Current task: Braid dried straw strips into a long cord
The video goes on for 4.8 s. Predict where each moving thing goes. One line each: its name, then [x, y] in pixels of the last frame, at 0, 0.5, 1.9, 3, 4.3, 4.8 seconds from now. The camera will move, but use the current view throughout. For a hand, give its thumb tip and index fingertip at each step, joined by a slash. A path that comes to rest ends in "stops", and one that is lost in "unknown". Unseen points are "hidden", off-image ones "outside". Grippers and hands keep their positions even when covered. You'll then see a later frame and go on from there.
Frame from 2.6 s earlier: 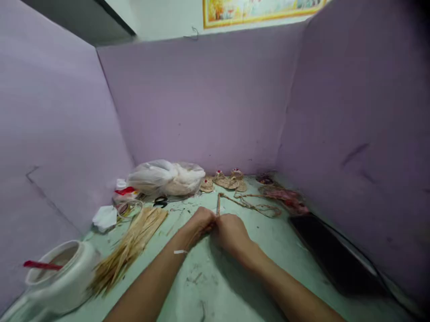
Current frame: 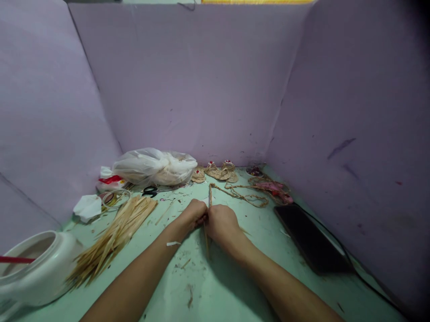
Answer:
left hand: [208, 213]/[206, 213] [206, 213]/[202, 212] [214, 225]/[214, 223] [210, 216]/[207, 215] [208, 216]/[205, 217] unknown

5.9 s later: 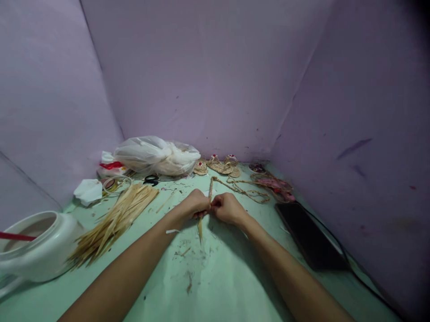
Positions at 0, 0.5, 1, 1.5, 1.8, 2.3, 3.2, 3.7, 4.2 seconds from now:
right hand: [213, 210]/[212, 212] [210, 214]/[209, 216] [217, 196]/[216, 198] [211, 209]/[212, 212] [211, 211]/[211, 211] [212, 210]/[211, 210] [217, 213]/[215, 211] unknown

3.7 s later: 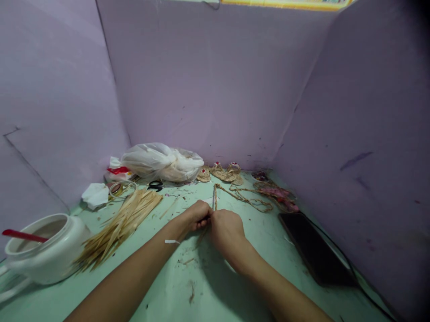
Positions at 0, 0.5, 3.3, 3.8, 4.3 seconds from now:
dried straw strip: hidden hidden [149, 202] [161, 206] [228, 207]
dried straw strip: hidden hidden [156, 208] [157, 226] [162, 208]

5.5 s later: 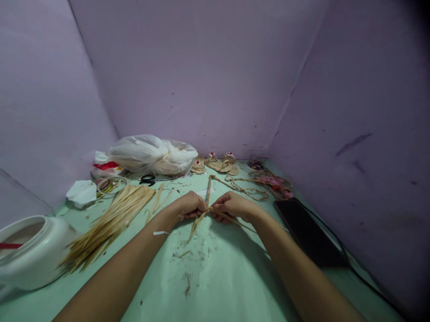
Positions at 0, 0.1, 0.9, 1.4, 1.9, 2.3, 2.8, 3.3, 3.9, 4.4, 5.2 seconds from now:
dried straw strip: [236, 222] [236, 223] [225, 221] [226, 222] [226, 223] [227, 223] [232, 223] [217, 226] [218, 226] [202, 237] [197, 253]

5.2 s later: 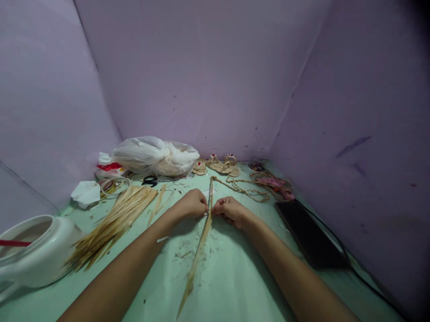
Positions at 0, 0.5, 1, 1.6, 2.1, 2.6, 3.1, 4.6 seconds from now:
dried straw strip: [199, 253] [194, 255] [188, 257] [184, 250] [181, 254] [183, 250] [180, 252] [184, 246]

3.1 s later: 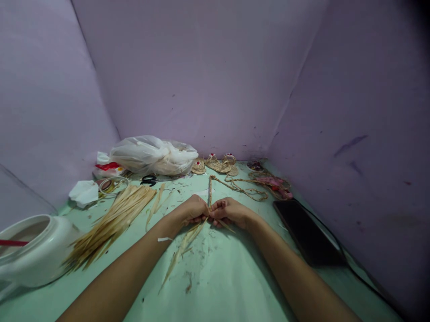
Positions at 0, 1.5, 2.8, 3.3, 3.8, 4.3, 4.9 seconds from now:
braided straw cord: [210, 193] [211, 192] [208, 189] [210, 189] [210, 194] [210, 195] [208, 204]
dried straw strip: [179, 251] [182, 245] [186, 235] [186, 237] [178, 252] [177, 253] [181, 256]
right hand: [210, 217]/[211, 215] [212, 218]/[212, 212] [211, 215]/[210, 210] [211, 216]/[210, 210] [215, 221]/[210, 213] [211, 215]/[215, 218] [187, 190]/[189, 191]

